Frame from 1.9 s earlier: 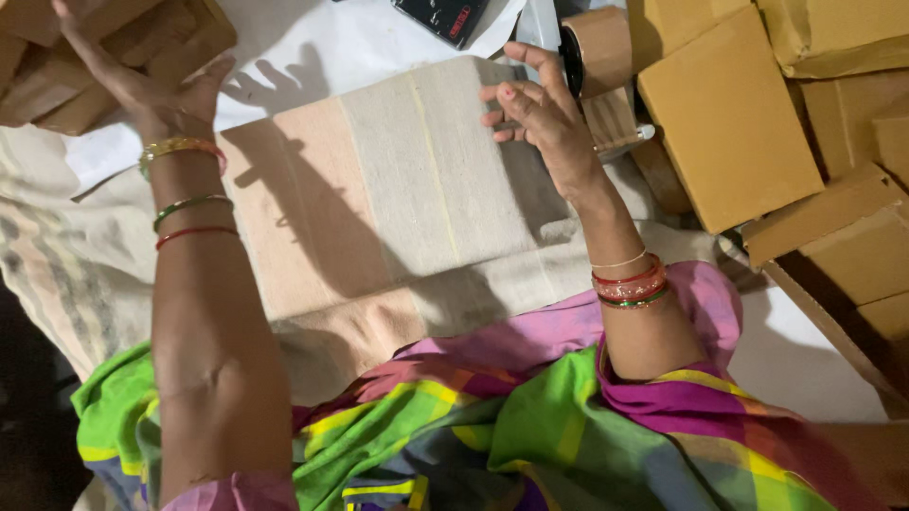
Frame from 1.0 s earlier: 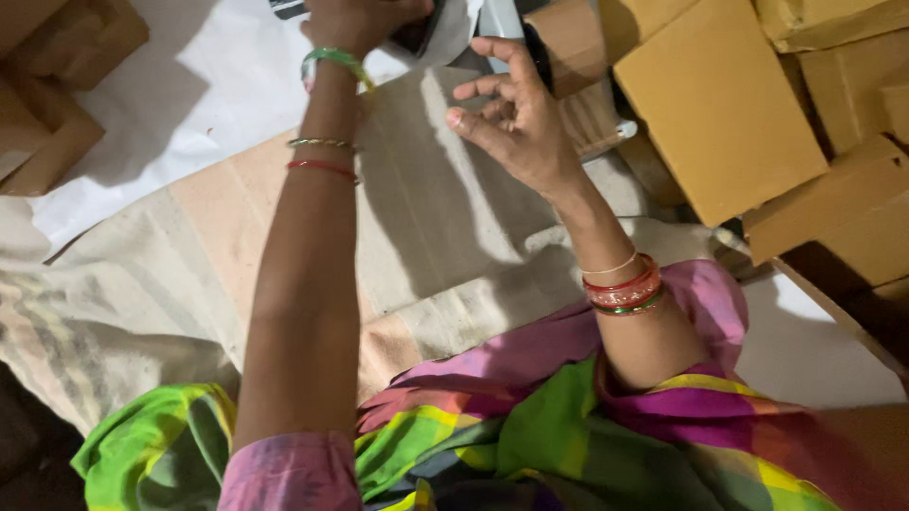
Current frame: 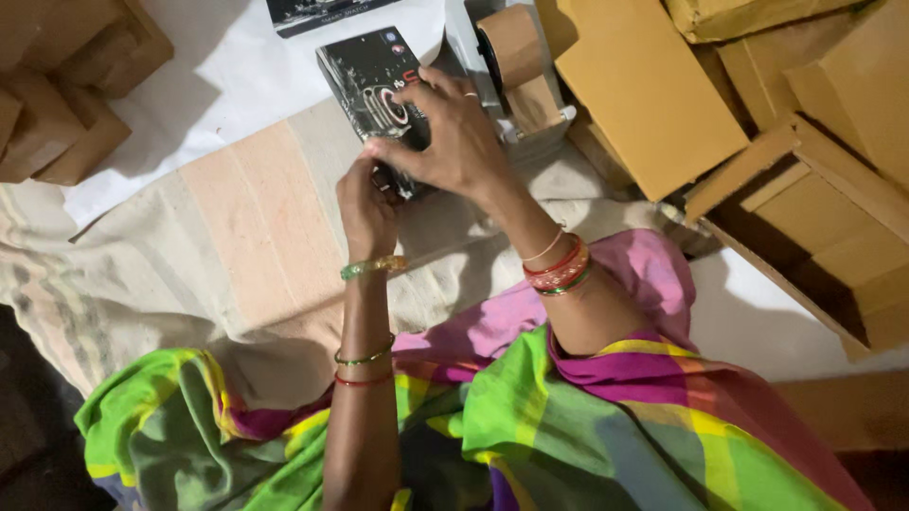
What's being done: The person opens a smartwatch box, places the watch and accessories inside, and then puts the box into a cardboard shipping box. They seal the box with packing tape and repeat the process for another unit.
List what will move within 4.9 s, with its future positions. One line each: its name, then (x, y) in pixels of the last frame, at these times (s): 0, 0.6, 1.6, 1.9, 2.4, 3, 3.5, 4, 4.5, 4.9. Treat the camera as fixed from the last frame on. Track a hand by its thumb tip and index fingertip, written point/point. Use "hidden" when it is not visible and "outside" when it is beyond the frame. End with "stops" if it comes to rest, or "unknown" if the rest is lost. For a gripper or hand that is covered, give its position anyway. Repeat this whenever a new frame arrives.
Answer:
black smartwatch box lid: (381, 106) (351, 122) (339, 122) (364, 119) (379, 115) (390, 119) stops
white tray with smartwatch and accessories: hidden hidden (363, 157) (372, 149) (299, 182) (296, 182) (308, 184) (316, 148) (399, 106) (322, 144)
left hand: (361, 150)/(384, 145) (371, 169)/(353, 136) (342, 177)/(346, 150) (356, 173)/(348, 153) (289, 221)/(270, 196) (313, 219)/(282, 201) (293, 214)/(284, 194) (278, 218)/(290, 182) (298, 211)/(297, 184) (282, 211)/(292, 176)
right hand: (376, 150)/(398, 83) (386, 184)/(385, 98) (391, 174)/(379, 111) (407, 147)/(390, 95) (408, 171)/(400, 108) (356, 241)/(341, 191) (371, 200)/(351, 145) (376, 177)/(359, 142) (396, 131)/(380, 126) (395, 138)/(379, 85)

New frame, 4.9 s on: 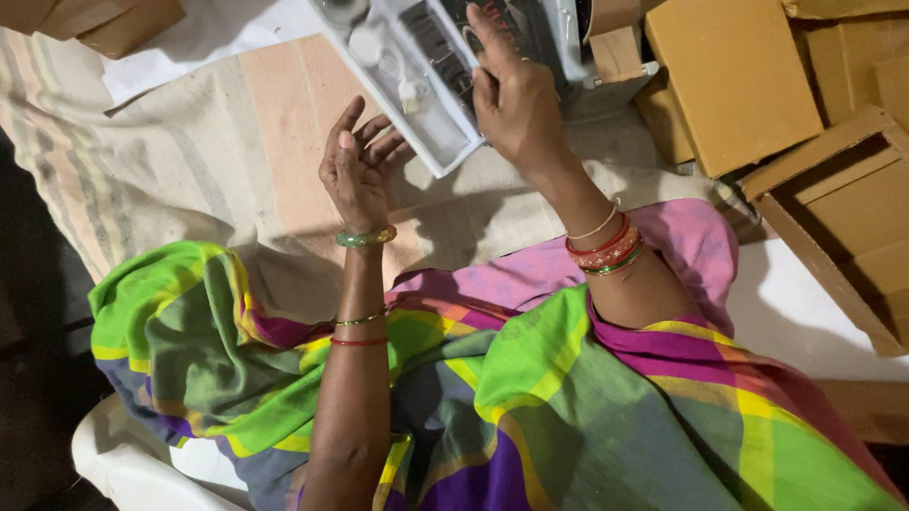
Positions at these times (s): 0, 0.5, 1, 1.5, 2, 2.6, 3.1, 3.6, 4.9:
black smartwatch box lid: (508, 40) (508, 40) (469, 43) (388, 75) (377, 92) (385, 101) (408, 109) (403, 102) (415, 111)
white tray with smartwatch and accessories: (401, 68) (385, 95) (383, 112) (363, 120) hidden hidden hidden hidden hidden
left hand: (345, 136)/(357, 102) (374, 148)/(345, 116) (365, 155)/(338, 112) (359, 132)/(348, 107) (350, 133)/(351, 113) (371, 137)/(348, 109) (368, 135)/(359, 116) (383, 138)/(357, 111) (398, 136)/(370, 110)
right hand: (477, 75)/(475, 11) (445, 97)/(443, 47) (472, 122)/(505, 17) (420, 153)/(441, 55) (407, 187)/(398, 94) (409, 218)/(384, 109) (425, 114)/(415, 77) (423, 114)/(429, 58) unknown

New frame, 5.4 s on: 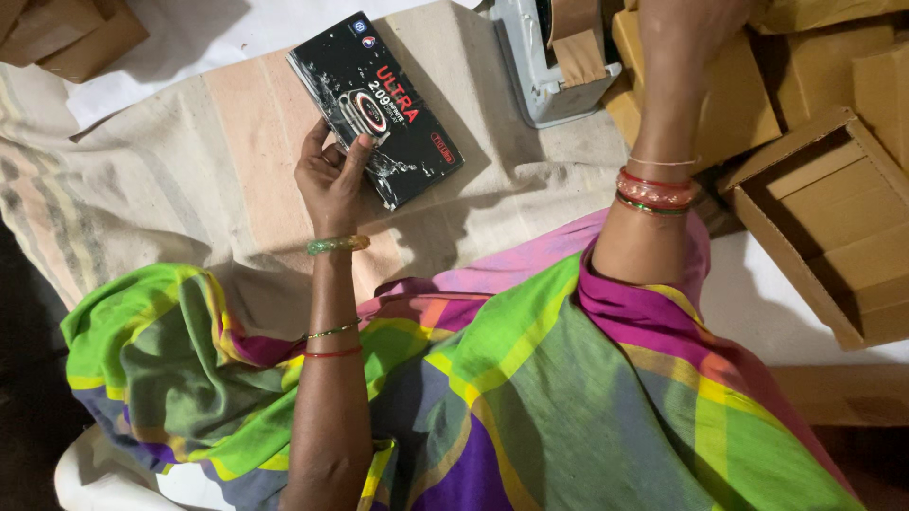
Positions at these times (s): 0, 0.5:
black smartwatch box lid: (376, 111) (318, 113)
left hand: (363, 138)/(338, 113) (296, 155)/(298, 130)

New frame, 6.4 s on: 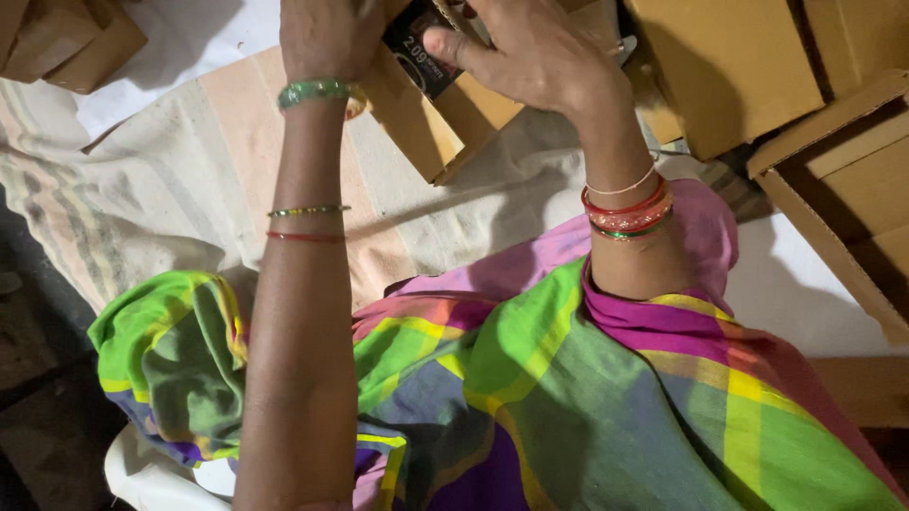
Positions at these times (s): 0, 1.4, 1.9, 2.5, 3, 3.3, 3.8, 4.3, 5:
small brown cardboard shipping box: hidden (421, 71) (398, 64) (378, 61) (370, 56) (368, 53) (367, 56) (361, 49) (379, 41)
piece of brown packing tape: hidden hidden hidden hidden hidden (575, 19) (588, 7) (593, 40) (560, 24)

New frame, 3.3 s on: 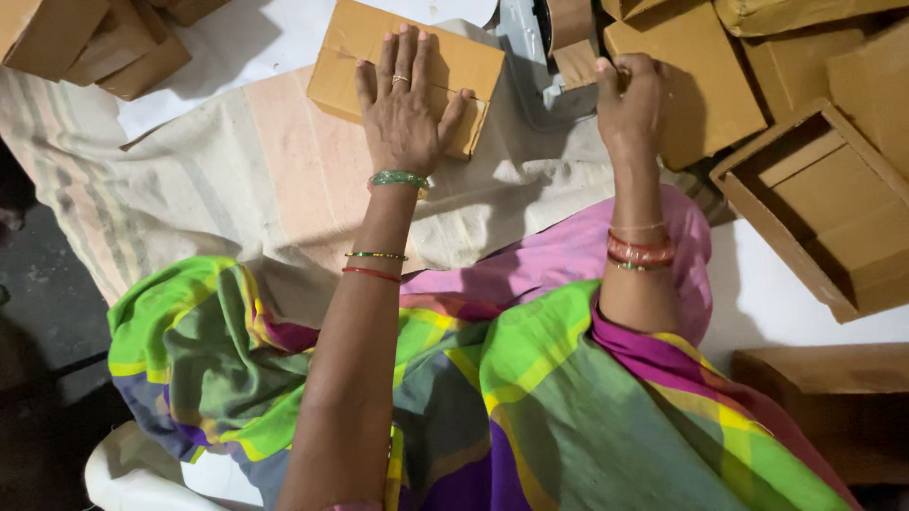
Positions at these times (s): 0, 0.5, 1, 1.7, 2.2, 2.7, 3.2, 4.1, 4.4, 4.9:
piece of brown packing tape: (577, 62) (587, 56) (592, 80) (568, 60) (411, 67) hidden hidden hidden hidden (415, 82)
left hand: (466, 90)/(419, 32) (466, 87)/(418, 30) (462, 83)/(416, 25) (385, 83)/outside (382, 99)/(361, 7) (407, 77)/(367, 17) (397, 63)/(382, 25) (413, 76)/(382, 36) (419, 83)/(343, 11) (375, 43)/(334, 19)
right hand: (599, 61)/(612, 66) (608, 57)/(605, 74) (603, 94)/(599, 101) (569, 58)/(572, 63) (420, 63)/(434, 52) (432, 74)/(460, 33) (427, 101)/(427, 64) (416, 139)/(420, 68) (427, 161)/(431, 84) (429, 162)/(428, 85)

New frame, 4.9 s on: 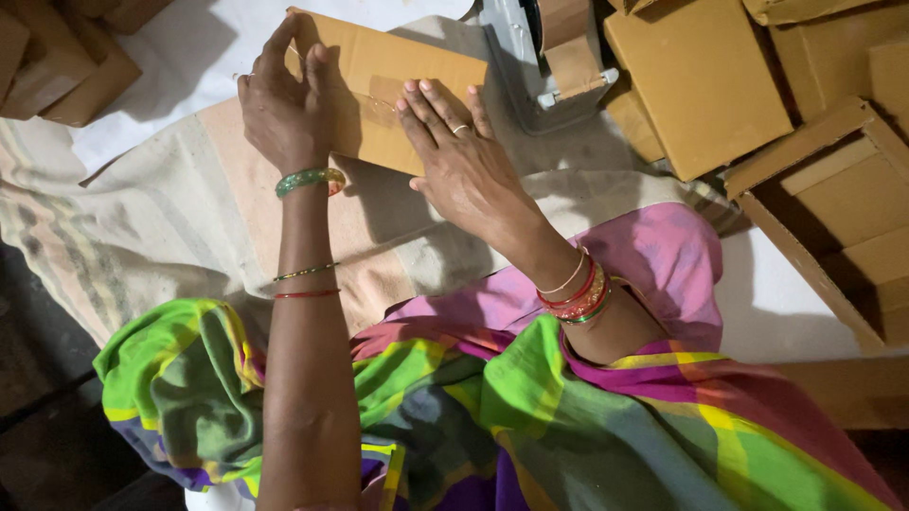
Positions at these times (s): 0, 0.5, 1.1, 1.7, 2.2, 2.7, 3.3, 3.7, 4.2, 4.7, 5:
left hand: (343, 53)/(293, 25) (386, 86)/(292, 16) (300, 47)/(286, 27) (276, 50)/(282, 47) (301, 42)/(293, 73) (280, 42)/(290, 69) (294, 45)/(286, 60) (278, 49)/(281, 59) (282, 46)/(286, 64) (282, 43)/(286, 61) (287, 38)/(286, 66)
right hand: (413, 186)/(405, 102) (426, 178)/(421, 130) (463, 99)/(493, 52) (455, 107)/(472, 52) (463, 117)/(475, 58) (463, 117)/(472, 54) (459, 106)/(471, 49) (459, 92)/(477, 31) (461, 82)/(494, 21) (463, 85)/(486, 21) (451, 81)/(496, 23)

